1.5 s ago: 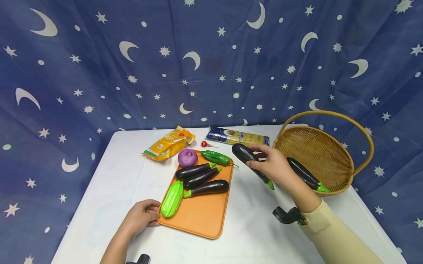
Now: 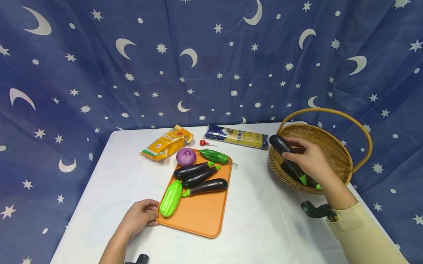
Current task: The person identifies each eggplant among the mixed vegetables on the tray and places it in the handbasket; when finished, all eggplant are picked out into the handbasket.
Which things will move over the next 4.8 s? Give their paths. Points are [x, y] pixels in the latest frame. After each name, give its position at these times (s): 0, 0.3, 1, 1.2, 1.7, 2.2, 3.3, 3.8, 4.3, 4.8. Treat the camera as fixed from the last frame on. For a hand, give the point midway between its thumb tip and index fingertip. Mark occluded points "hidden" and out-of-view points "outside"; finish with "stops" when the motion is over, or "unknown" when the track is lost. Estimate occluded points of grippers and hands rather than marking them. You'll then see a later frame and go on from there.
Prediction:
dark purple eggplant: [287, 155] [294, 156] [302, 159] [304, 160] [305, 163] [302, 166] [301, 167] stops
right hand: [282, 147] [289, 147] [297, 151] [299, 152] [301, 156] [298, 159] [301, 157] [298, 151] [291, 146] [280, 143]

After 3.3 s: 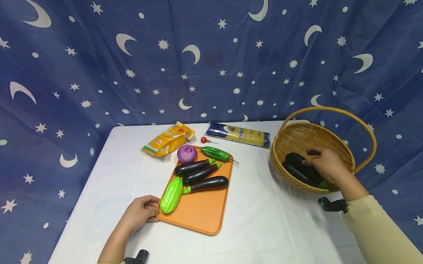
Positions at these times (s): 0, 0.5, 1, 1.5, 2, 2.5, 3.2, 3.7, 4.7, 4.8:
right hand: [303, 156] [300, 150] [293, 145] [283, 142] [270, 142] [253, 147] [233, 159] [221, 170] [209, 182] [209, 183]

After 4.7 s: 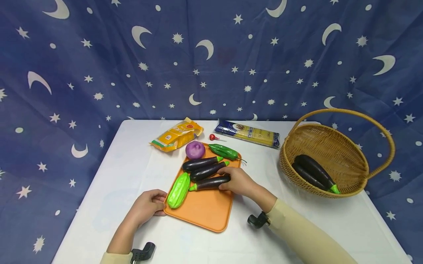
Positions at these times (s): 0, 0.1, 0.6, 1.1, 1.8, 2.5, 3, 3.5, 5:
dark purple eggplant: [211, 183] [211, 183] [212, 183] [212, 180] [218, 170] [226, 160] [234, 155] [243, 149] [285, 139]
right hand: [217, 180] [217, 181] [216, 184] [218, 181] [224, 171] [232, 162] [239, 157] [250, 151] [289, 144]

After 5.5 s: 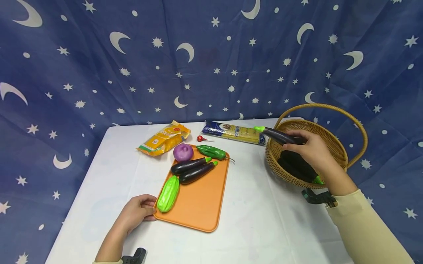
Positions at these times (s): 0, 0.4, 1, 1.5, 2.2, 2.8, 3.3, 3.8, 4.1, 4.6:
dark purple eggplant: [280, 136] [288, 138] [295, 143] [299, 146] [305, 149] [305, 152] [300, 158] stops
right hand: [283, 141] [292, 142] [300, 147] [304, 150] [311, 153] [312, 156] [309, 152] [297, 146] [285, 145] [263, 147]

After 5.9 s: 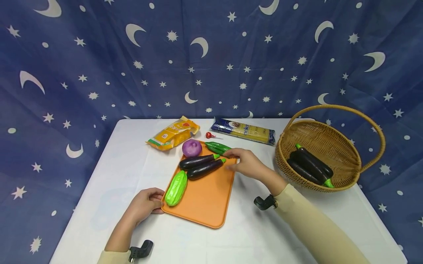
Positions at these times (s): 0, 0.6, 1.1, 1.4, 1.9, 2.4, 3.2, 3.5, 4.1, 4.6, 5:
dark purple eggplant: [206, 169] [206, 169] [205, 170] [205, 171] [206, 171] [210, 163] [218, 154] [223, 150] [234, 143] [246, 136] [256, 132]
right hand: [224, 162] [211, 166] [207, 171] [205, 172] [206, 172] [211, 165] [219, 156] [224, 153] [236, 146] [249, 139] [259, 136]

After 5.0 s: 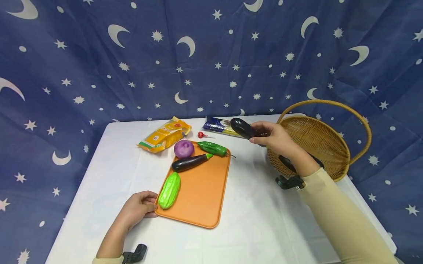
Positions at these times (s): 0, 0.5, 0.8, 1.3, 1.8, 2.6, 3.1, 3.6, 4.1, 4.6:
dark purple eggplant: [247, 130] [261, 127] [269, 128] [283, 132] [292, 137] [301, 144] [303, 146] [303, 148] [299, 146] [299, 146]
right hand: [249, 134] [263, 131] [271, 131] [284, 134] [293, 139] [300, 146] [304, 147] [308, 147] [304, 142] [297, 137]

